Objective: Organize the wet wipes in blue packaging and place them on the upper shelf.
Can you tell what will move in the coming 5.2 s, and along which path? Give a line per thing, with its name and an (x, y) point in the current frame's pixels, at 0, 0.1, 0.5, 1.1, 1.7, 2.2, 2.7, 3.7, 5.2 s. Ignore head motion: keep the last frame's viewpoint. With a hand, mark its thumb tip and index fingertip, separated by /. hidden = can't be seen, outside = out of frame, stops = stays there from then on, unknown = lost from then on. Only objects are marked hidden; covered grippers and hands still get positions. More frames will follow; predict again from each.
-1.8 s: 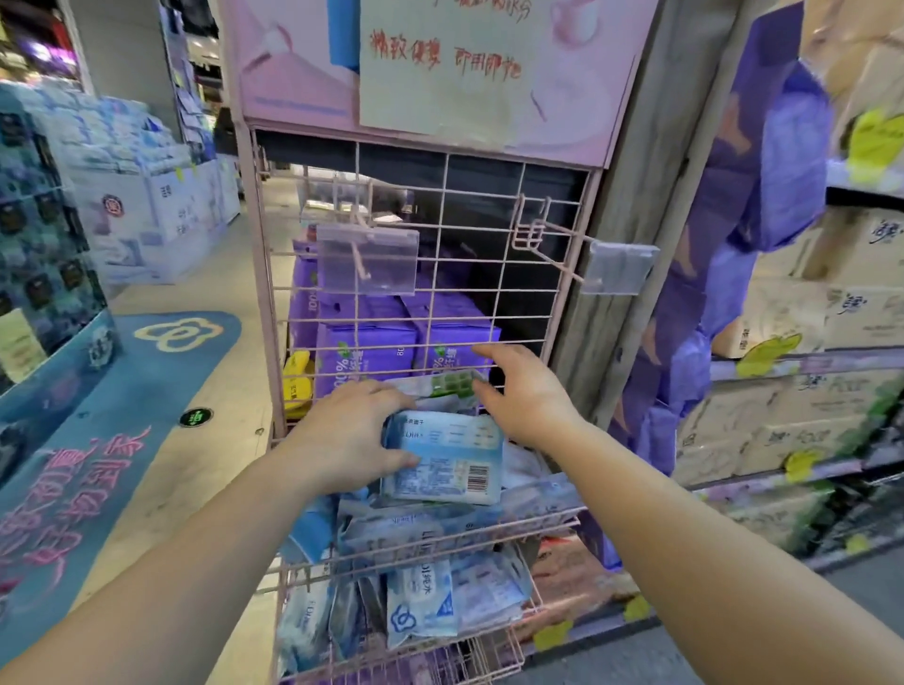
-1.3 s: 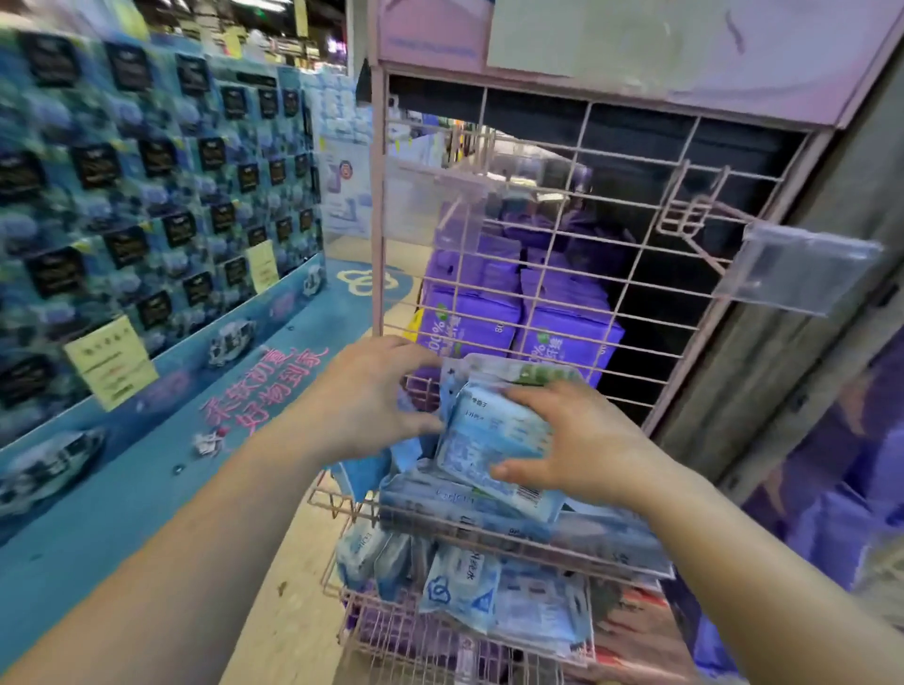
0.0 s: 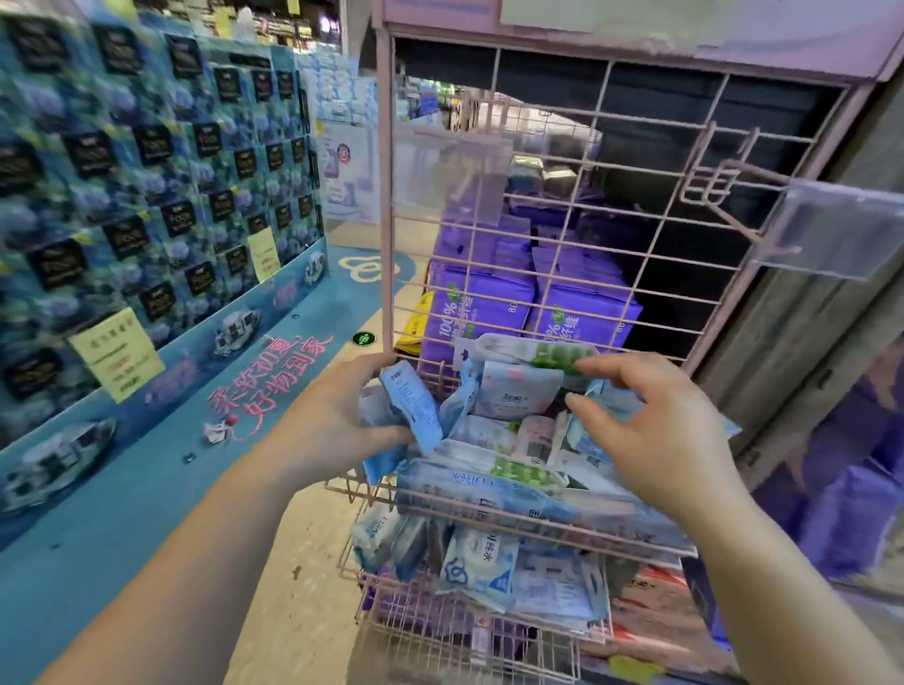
large light-blue wipes pack with barcode: (610, 424) (676, 424) (646, 428) (646, 428) (621, 415) (630, 443) (640, 456) stops
small blue EDI wipes pouch: (381, 428) (372, 425) (369, 422) (396, 408) (416, 355) (406, 356) (404, 368) (389, 362) (394, 334)
small blue EDI wipes pouch: (480, 494) (480, 494) (480, 494) (480, 494) (480, 494) (480, 494) (480, 494) (480, 494) (414, 405)
left hand: (416, 431)/(399, 352) (393, 435)/(371, 349) (392, 456)/(379, 367) (371, 384)/(381, 382) (449, 373)/(426, 342) (432, 381)/(371, 319) (388, 347)/(368, 336) (379, 372)/(376, 334) (399, 427)/(388, 389)
right hand: (569, 399)/(575, 367) (540, 405)/(540, 376) (400, 423)/(411, 377) (452, 354)/(451, 345) (633, 456)/(653, 390) (653, 471)/(677, 420) (555, 402)/(585, 360) (411, 381)/(416, 369) (437, 370)/(436, 373)

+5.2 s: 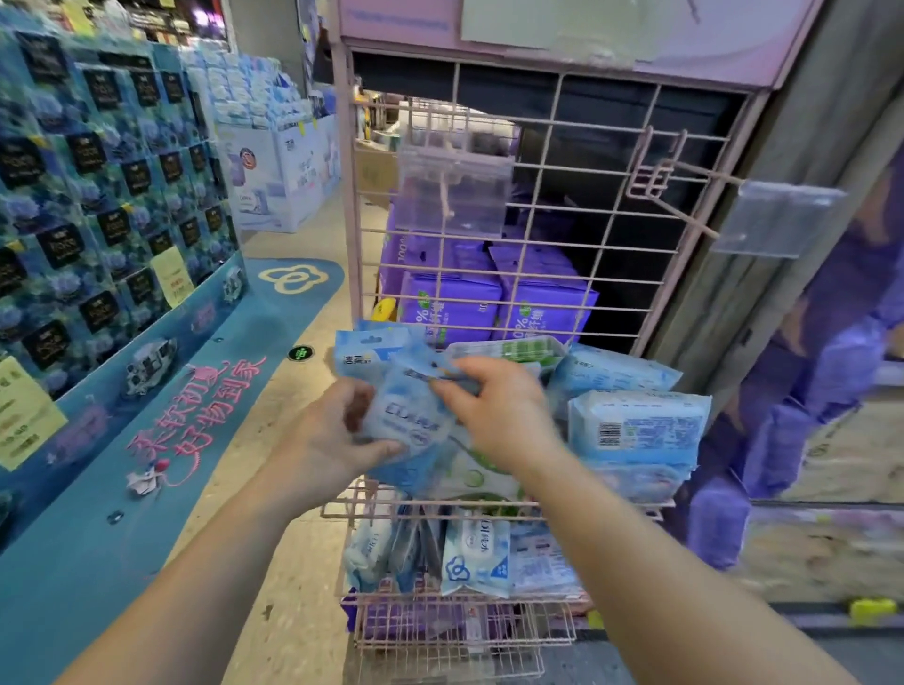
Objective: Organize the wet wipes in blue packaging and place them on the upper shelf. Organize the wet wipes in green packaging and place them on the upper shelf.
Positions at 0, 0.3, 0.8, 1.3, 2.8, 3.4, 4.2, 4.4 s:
second large light-blue wipes pack: (610, 374) (610, 374) (610, 374) (610, 374) (610, 374) (610, 374) (585, 359) (610, 356)
small blue EDI wipes pouch: (410, 417) (365, 376) (392, 413) (378, 400) (376, 429) stops
white and green wipes pouch: (473, 473) (473, 473) (461, 469) (437, 472) (515, 438) (644, 453) stops
left hand: (399, 441)/(383, 405) (361, 390)/(346, 385) (400, 420)/(357, 374) (367, 403)/(354, 410) (467, 446)/(486, 434) (524, 367)/(491, 355) (623, 376)/(551, 303) (657, 435)/(608, 331)
right hand: (433, 379)/(431, 381) (417, 421)/(429, 363) (506, 489)/(502, 462) (455, 476)/(455, 413) (622, 358)/(610, 347) (656, 374)/(661, 358) (641, 390)/(615, 376) (635, 437)/(624, 371)

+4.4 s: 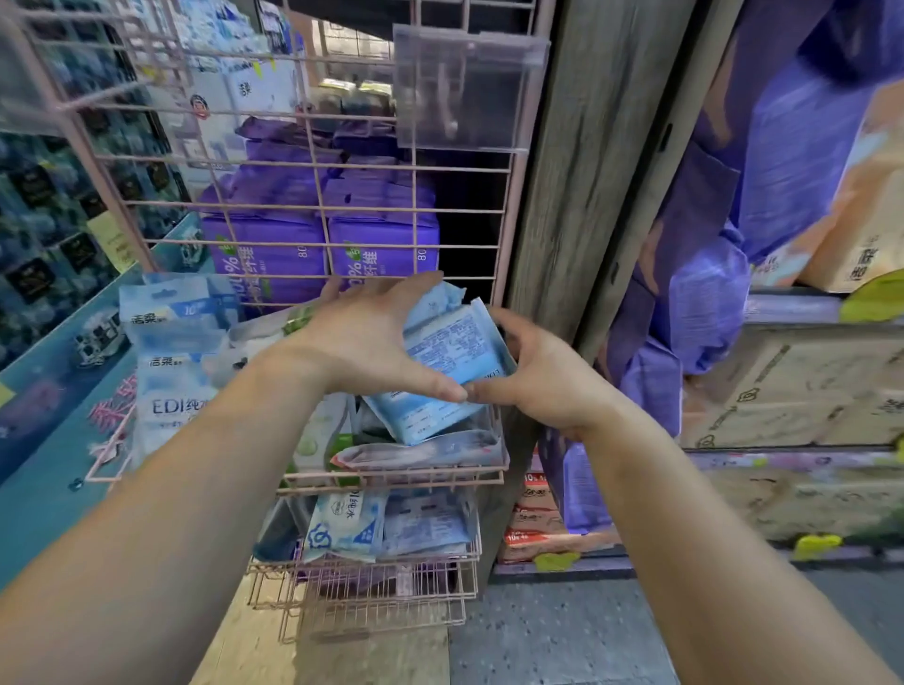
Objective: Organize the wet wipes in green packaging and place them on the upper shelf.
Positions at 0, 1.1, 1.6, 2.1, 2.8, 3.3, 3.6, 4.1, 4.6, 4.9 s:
large light-blue wipes pack with barcode: (441, 370) (343, 282) (356, 294) (424, 374) (407, 392) (386, 413) stops
second large light-blue wipes pack: (431, 302) hidden hidden (424, 301) hidden hidden hidden (389, 327) stops
white and green wipes pouch: (318, 431) (318, 431) (318, 431) (318, 431) (260, 410) (243, 362) (284, 334) (282, 347) (162, 350) (167, 406)
white and green wipes pouch: hidden (393, 396) (473, 356) (521, 324) (390, 363) (387, 349) (393, 331) hidden hidden hidden
white and green wipes pouch: hidden hidden hidden hidden hidden hidden hidden hidden (343, 380) (356, 340)
left hand: (465, 392)/(442, 273) (376, 315)/(338, 257) (395, 321)/(360, 267) (431, 409)/(419, 270) (312, 425)/(285, 348) (299, 363)/(309, 317) (312, 299)/(316, 281) (281, 284)/(302, 286) (191, 283)/(211, 275) (190, 348)/(202, 340)
right hand: (463, 395)/(464, 319) (384, 431)/(382, 365) (472, 368)/(469, 308) (530, 315)/(532, 293) (398, 345)/(406, 327) (370, 324)/(371, 291) (375, 293)/(354, 284) (374, 308)/(355, 290) (350, 346)/(376, 306) (358, 315)/(369, 263)

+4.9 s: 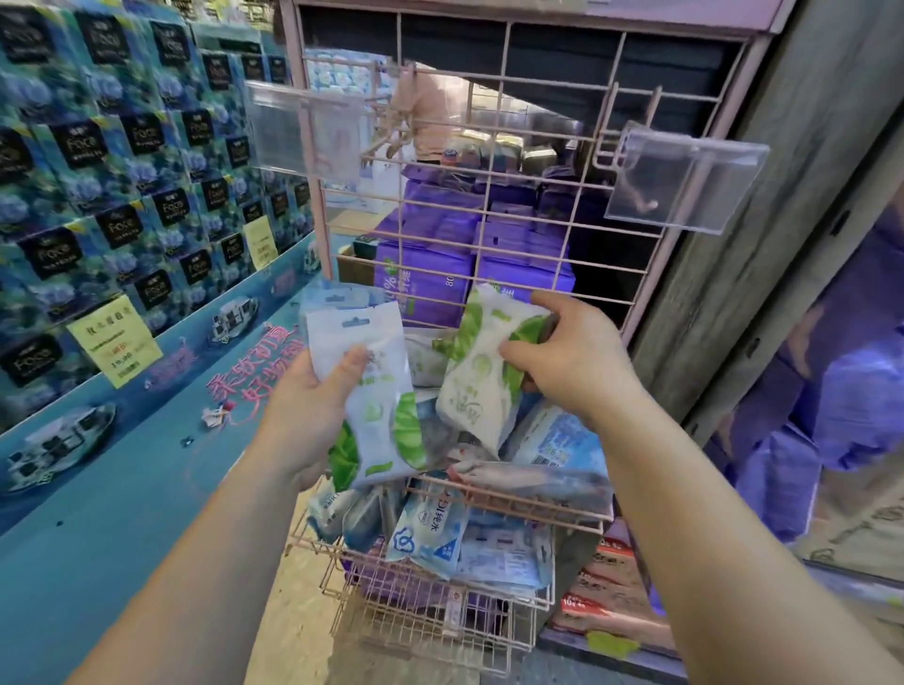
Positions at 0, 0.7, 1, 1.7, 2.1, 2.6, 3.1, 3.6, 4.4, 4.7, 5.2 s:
white and green wipes pouch: (367, 393) (404, 418) (373, 389) (295, 356) (346, 347) (346, 359) (378, 360) (417, 369) (352, 362) (319, 357) (341, 326)
white and green wipes pouch: (428, 353) (428, 353) (428, 353) (428, 353) (428, 353) (428, 353) (428, 353) (428, 353) (428, 353) (421, 375) (434, 322)
pink and pale-blue wipes pouch: hidden hidden hidden (443, 333) (551, 308) (504, 381) (571, 376) (578, 446) (499, 436) stops
left hand: (359, 348)/(369, 343) (399, 354)/(403, 332) (378, 399)/(389, 370) (307, 373)/(313, 346) (351, 366)/(348, 339) (353, 378)/(346, 350) (377, 377)/(374, 352) (406, 382)/(402, 358) (354, 379)/(346, 353) (334, 376)/(333, 352) (359, 344)/(383, 324)
right hand: (498, 344)/(511, 301) (400, 430)/(440, 351) (363, 417)/(425, 322) (455, 327)/(456, 328) (577, 300)/(570, 292) (515, 372)/(545, 302) (610, 387)/(635, 330) (613, 482)/(612, 456) (511, 327)/(511, 299) (447, 365)/(436, 342) (423, 329)/(431, 308)

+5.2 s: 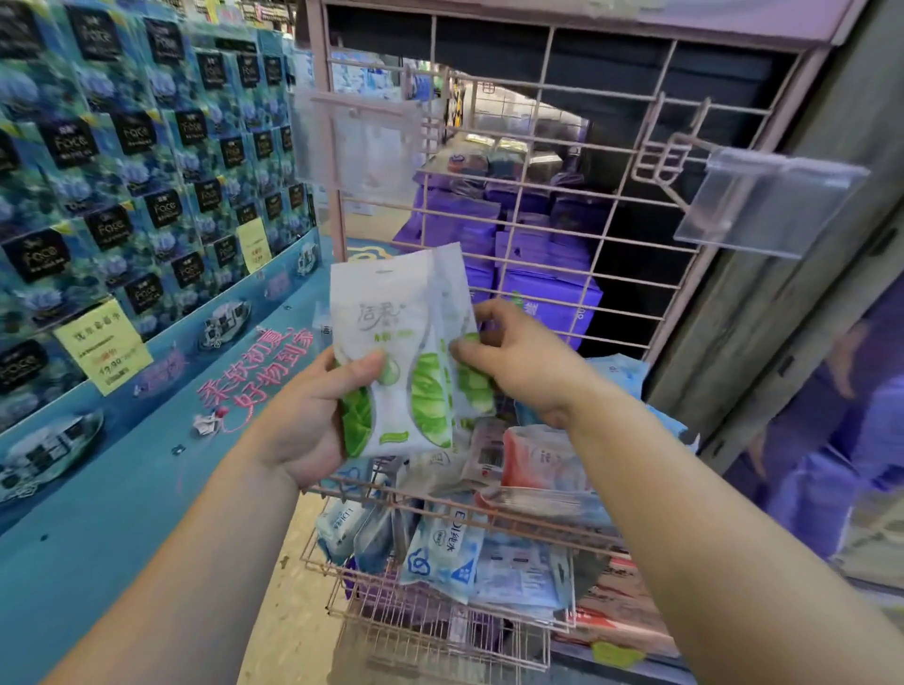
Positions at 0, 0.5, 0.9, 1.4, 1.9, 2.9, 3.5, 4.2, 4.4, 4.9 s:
white and green wipes pouch: (390, 356) (449, 349) (546, 315) (577, 327) (533, 329) (465, 365) hidden hidden hidden hidden
white and green wipes pouch: (437, 459) (437, 459) (452, 447) (444, 416) (407, 347) (404, 390) (418, 410) (424, 414) (441, 412) (422, 421)
pink and pale-blue wipes pouch: (544, 459) (544, 459) (544, 459) (544, 459) (544, 459) (544, 459) (544, 459) (544, 459) (570, 458) (574, 467)
left hand: (388, 365)/(409, 341) (446, 334)/(450, 317) (458, 473)/(454, 417) (461, 444)/(444, 365) (381, 306)/(377, 280) (421, 309)/(406, 274) (426, 451)/(429, 393) (445, 416)/(408, 371) (443, 397)/(416, 341) (426, 417)/(373, 361)
right hand: (449, 346)/(455, 323) (427, 343)/(434, 339) (547, 311)/(535, 293) (579, 330)/(572, 301) (518, 333)/(555, 302) (394, 389)/(434, 348) (418, 434)/(427, 378) (547, 351)/(548, 293) (580, 415)/(605, 361) (584, 488)/(601, 411)

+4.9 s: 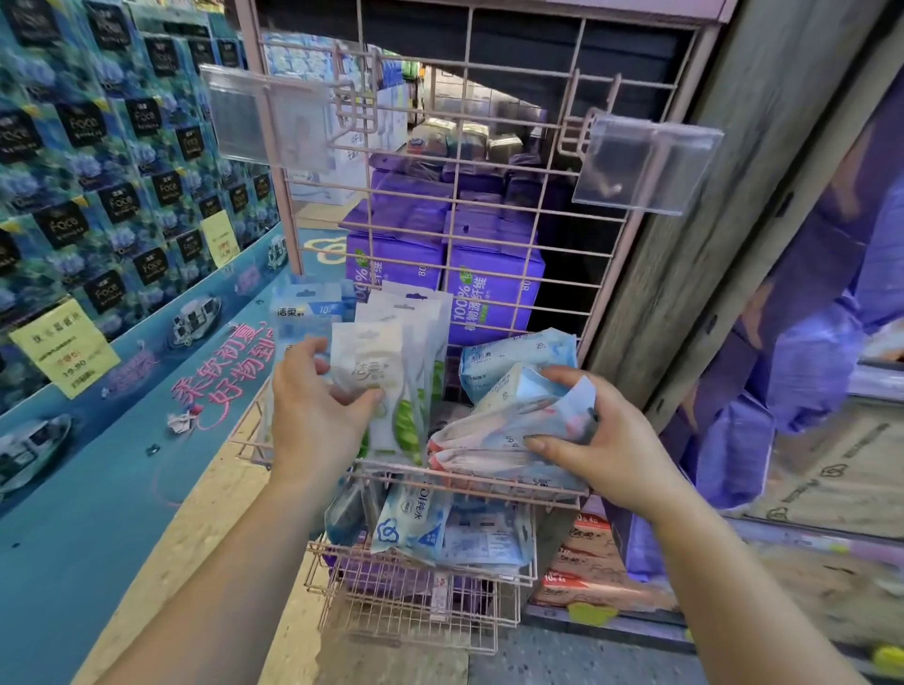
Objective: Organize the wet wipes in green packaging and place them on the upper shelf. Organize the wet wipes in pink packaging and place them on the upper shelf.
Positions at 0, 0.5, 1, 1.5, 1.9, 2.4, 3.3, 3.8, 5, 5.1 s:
large light-blue wipes pack with barcode: (523, 388) (523, 388) (559, 383) (567, 376) (621, 308) (387, 344) (409, 551) (390, 541) (485, 532) (490, 535)
white and green wipes pouch: (374, 391) (368, 392) (397, 428) stops
pink and pale-blue wipes pouch: (516, 424) (517, 429) (531, 417) (530, 417) (554, 412) (486, 420) (530, 395) stops
left hand: (382, 389)/(328, 338) (418, 415)/(399, 377) (530, 456)/(494, 363) (520, 458)/(498, 374) (542, 385)/(473, 281) (378, 389)/(333, 339) (398, 562)/(386, 561) (382, 538)/(374, 545) (478, 549)/(450, 541) (490, 585)/(453, 545)
right hand: (527, 444)/(542, 373) (557, 437)/(566, 408) (581, 366)/(578, 381) (565, 398)/(563, 364) (647, 323)/(640, 292) (502, 446)/(501, 390) (508, 565)/(506, 542) (499, 565)/(499, 526) (597, 675)/(585, 585) (592, 684)/(569, 593)

